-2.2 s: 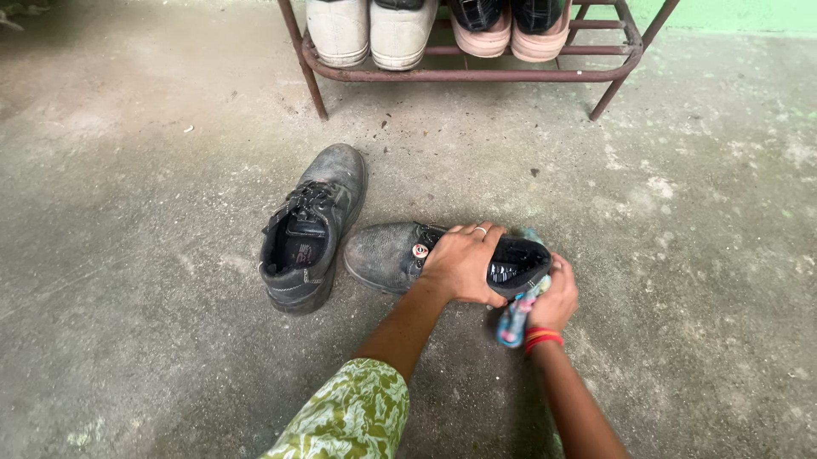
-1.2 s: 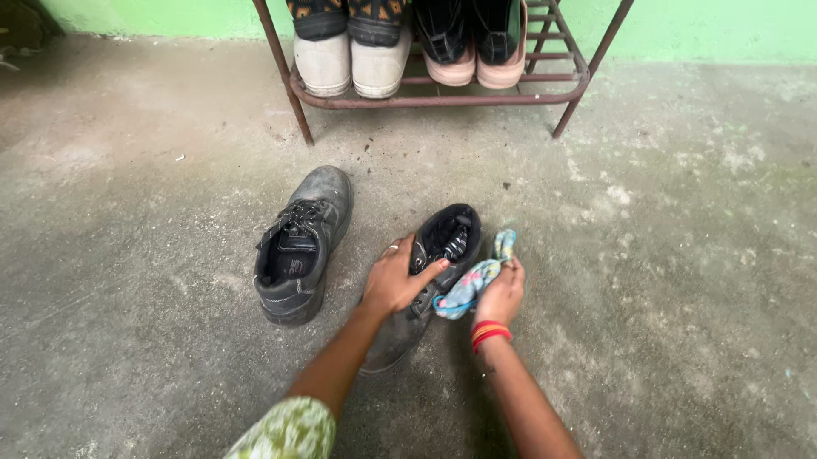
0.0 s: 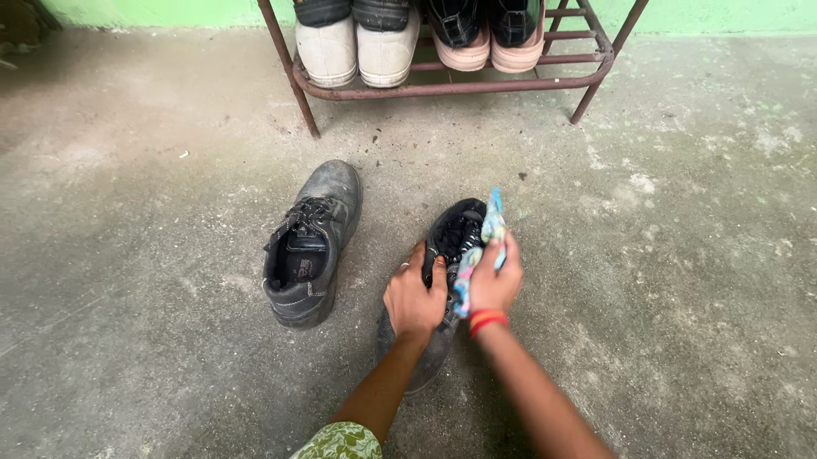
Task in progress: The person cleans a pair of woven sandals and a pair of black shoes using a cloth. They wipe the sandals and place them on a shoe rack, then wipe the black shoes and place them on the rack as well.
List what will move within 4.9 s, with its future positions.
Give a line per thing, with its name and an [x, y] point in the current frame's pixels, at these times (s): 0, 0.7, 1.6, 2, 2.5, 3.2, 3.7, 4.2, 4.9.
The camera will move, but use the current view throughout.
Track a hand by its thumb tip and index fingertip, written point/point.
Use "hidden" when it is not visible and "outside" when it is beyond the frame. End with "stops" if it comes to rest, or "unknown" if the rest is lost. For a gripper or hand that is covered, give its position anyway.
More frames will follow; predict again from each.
black lace-up shoe with round tag: [437, 291] [440, 289] [438, 290] [439, 290] [438, 290] [425, 314] [470, 304] [494, 318] [466, 309]
blue patterned cloth: [481, 252] [490, 233] [486, 266] [483, 246] [476, 299] [395, 225] [470, 275] [517, 277] [467, 258]
left hand: [438, 260]/[420, 241] [440, 260]/[420, 240] [438, 260]/[419, 240] [437, 259]/[417, 240] [438, 256]/[417, 243] [368, 207]/[371, 194] [470, 276]/[461, 246] [524, 256]/[529, 237] [463, 255]/[483, 227]
right hand: [494, 241]/[501, 229] [505, 235]/[497, 229] [494, 270]/[490, 260] [504, 230]/[497, 226] [508, 285]/[500, 281] [427, 232]/[450, 233] [492, 251]/[496, 247] [533, 261]/[522, 290] [494, 238]/[502, 253]

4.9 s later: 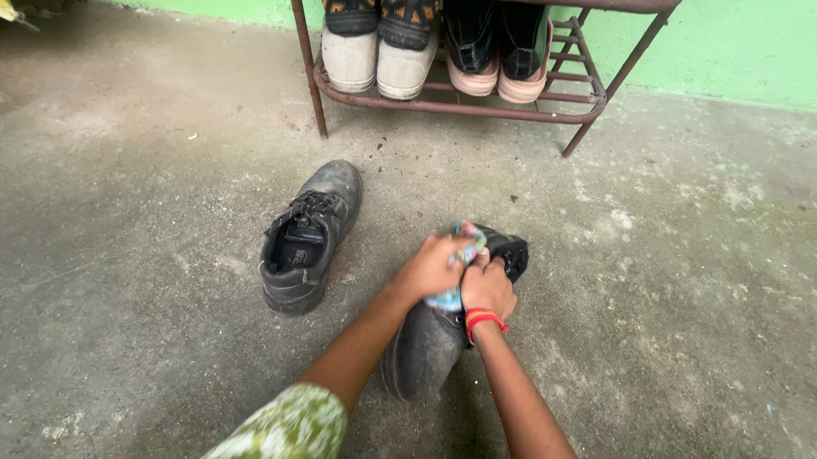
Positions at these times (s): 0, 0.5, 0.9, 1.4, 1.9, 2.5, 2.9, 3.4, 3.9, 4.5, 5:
black lace-up shoe with round tag: [449, 316] [445, 317] [448, 312] [449, 313] [450, 314] [484, 298] [499, 275] [500, 279] [501, 273] stops
blue patterned cloth: [457, 268] [445, 269] [458, 250] [452, 264] [462, 254] [443, 275] [460, 288] [453, 288] [455, 291] [471, 279] [455, 299]
left hand: [453, 264]/[475, 241] [440, 264]/[463, 243] [465, 246]/[477, 233] [454, 260]/[470, 249] [468, 250]/[488, 234] [449, 256]/[468, 246] [478, 287]/[469, 254] [464, 255]/[460, 256] [460, 262]/[458, 254] [466, 236]/[480, 242] [452, 265]/[462, 262]
right hand: [484, 252]/[489, 268] [476, 252]/[486, 267] [476, 249]/[486, 265] [482, 254]/[490, 267] [478, 252]/[489, 267] [505, 243]/[538, 256] [508, 248]/[525, 243] [511, 248]/[524, 238] [511, 245]/[524, 234] [476, 271]/[493, 242] [459, 295]/[471, 278]

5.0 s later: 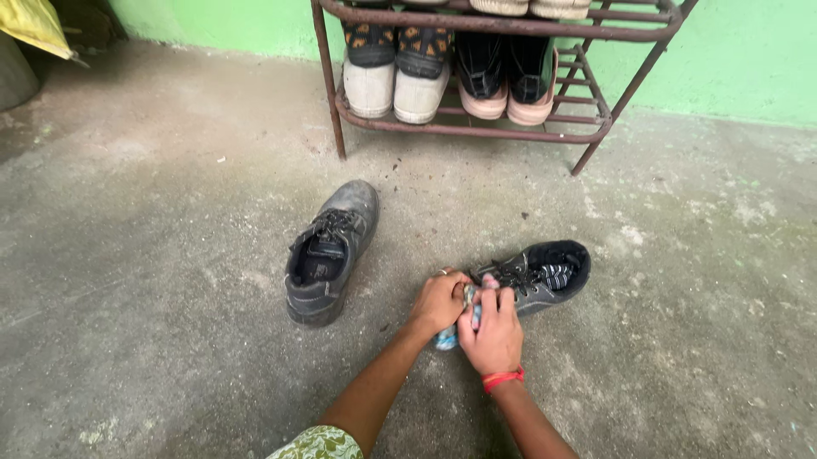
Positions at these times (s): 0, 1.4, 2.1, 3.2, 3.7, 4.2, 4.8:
black lace-up shoe: [331, 251] [331, 251] [331, 251] [331, 251] [328, 247] [357, 262] [414, 297]
blue patterned cloth: [463, 314] [525, 268] [580, 269] [448, 237] [367, 295] [384, 310] [461, 253]
left hand: [461, 282]/[470, 278] [476, 348]/[485, 269] [414, 250]/[389, 231] [433, 237]/[424, 221] [331, 233]/[318, 262] [350, 227]/[352, 245] [421, 276]/[427, 278]
right hand: [468, 309]/[479, 293] [531, 280]/[495, 265] [535, 297]/[524, 253] [435, 227]/[443, 211] [353, 266]/[365, 253] [371, 287]/[382, 283] [456, 243]/[457, 233]

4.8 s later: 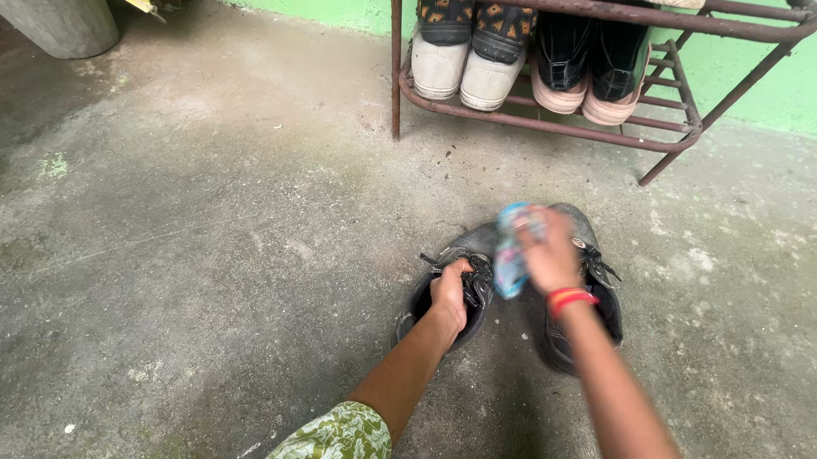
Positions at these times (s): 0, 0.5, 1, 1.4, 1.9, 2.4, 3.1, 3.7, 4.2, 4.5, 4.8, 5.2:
blue patterned cloth: [514, 249] [492, 236] [506, 288] [485, 231] [494, 234] [489, 226] [490, 237] [495, 238] [489, 219] [456, 250] [494, 229] [515, 280]
right hand: [511, 237]/[513, 227] [488, 244]/[496, 224] [487, 260]/[508, 264] [472, 251]/[486, 231] [478, 247]/[491, 245] [492, 241]/[504, 227] [499, 258]/[500, 237] [503, 260]/[510, 243] [514, 239]/[504, 210] [485, 256]/[456, 247] [512, 261]/[503, 236] [511, 256]/[533, 245]

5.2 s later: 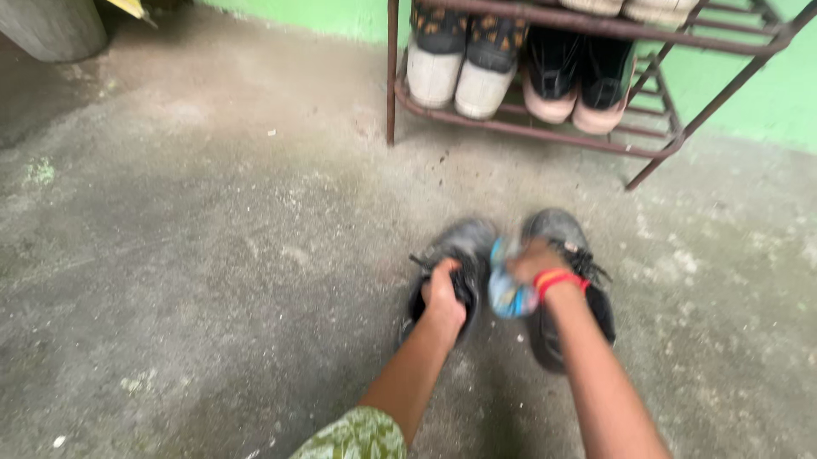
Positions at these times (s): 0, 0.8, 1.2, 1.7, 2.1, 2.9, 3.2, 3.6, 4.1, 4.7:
black lace-up shoe: [449, 280] [442, 274] [445, 274] [445, 278] [461, 285] [456, 285] [451, 279] [471, 264] stops
blue patterned cloth: [511, 283] [472, 346] [506, 308] [512, 306] [513, 266] [481, 251] [488, 222] [511, 227] stops
left hand: [454, 261]/[457, 264] [449, 247]/[451, 255] [455, 250]/[444, 285] [457, 326]/[458, 319] [487, 282]/[474, 284] [460, 236]/[452, 264] [462, 236]/[450, 254] [487, 209]/[479, 223] [487, 205]/[477, 218] [501, 207]/[485, 217]
right hand: [507, 260]/[528, 249] [475, 314]/[466, 326] [518, 284]/[502, 294] [533, 275]/[517, 280] [515, 278]/[516, 276] [471, 245]/[472, 254] [479, 214]/[491, 217] [504, 215]/[496, 225] [506, 209]/[499, 220] [506, 215]/[517, 226]

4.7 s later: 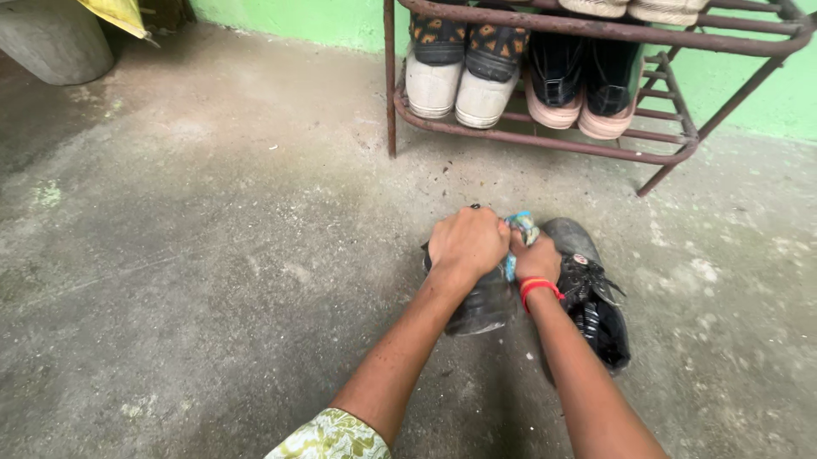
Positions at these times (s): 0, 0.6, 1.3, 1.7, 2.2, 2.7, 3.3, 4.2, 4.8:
black lace-up shoe: [472, 278] [469, 277] [464, 270] [458, 265] [454, 252] [488, 273] [494, 261] [498, 267] [496, 258]
blue patterned cloth: [518, 238] [513, 239] [508, 233] [503, 249] [489, 237] [565, 211] [539, 192] [540, 191] [547, 212]
left hand: [502, 224]/[487, 234] [489, 218]/[473, 230] [475, 212]/[462, 225] [488, 212]/[471, 214] [476, 210]/[462, 210] [527, 185]/[503, 211] [509, 166]/[523, 207] [520, 183]/[529, 221] [525, 184]/[528, 221]
right hand: [510, 230]/[522, 241] [507, 224]/[514, 235] [504, 214]/[507, 230] [495, 239]/[502, 247] [434, 301]/[500, 237] [530, 264]/[554, 200] [524, 239]/[551, 188] [543, 190]/[557, 191] [532, 248]/[553, 212]

